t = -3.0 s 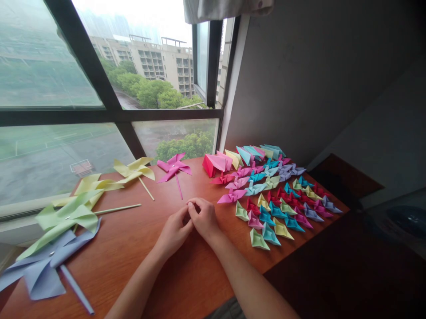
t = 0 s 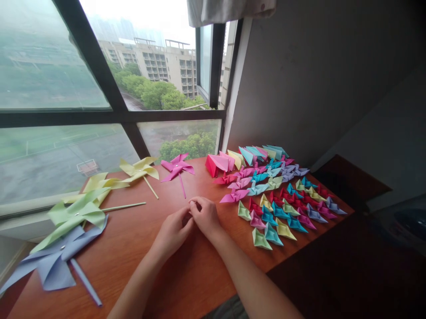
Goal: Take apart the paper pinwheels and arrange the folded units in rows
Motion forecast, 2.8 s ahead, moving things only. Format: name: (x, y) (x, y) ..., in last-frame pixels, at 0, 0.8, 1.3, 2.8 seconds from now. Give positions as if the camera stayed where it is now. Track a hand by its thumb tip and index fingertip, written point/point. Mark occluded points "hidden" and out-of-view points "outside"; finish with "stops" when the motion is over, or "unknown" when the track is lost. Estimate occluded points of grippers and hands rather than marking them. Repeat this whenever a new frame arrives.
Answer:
pink paper pinwheel: (178, 166) (187, 166) (189, 165) (194, 164)
left hand: (194, 217)/(198, 213) (169, 211)/(170, 210) (169, 212)/(172, 211) (93, 266)/(79, 294)
right hand: (192, 203)/(188, 205) (191, 191)/(194, 191) (194, 190)/(196, 188) (150, 219)/(149, 218)

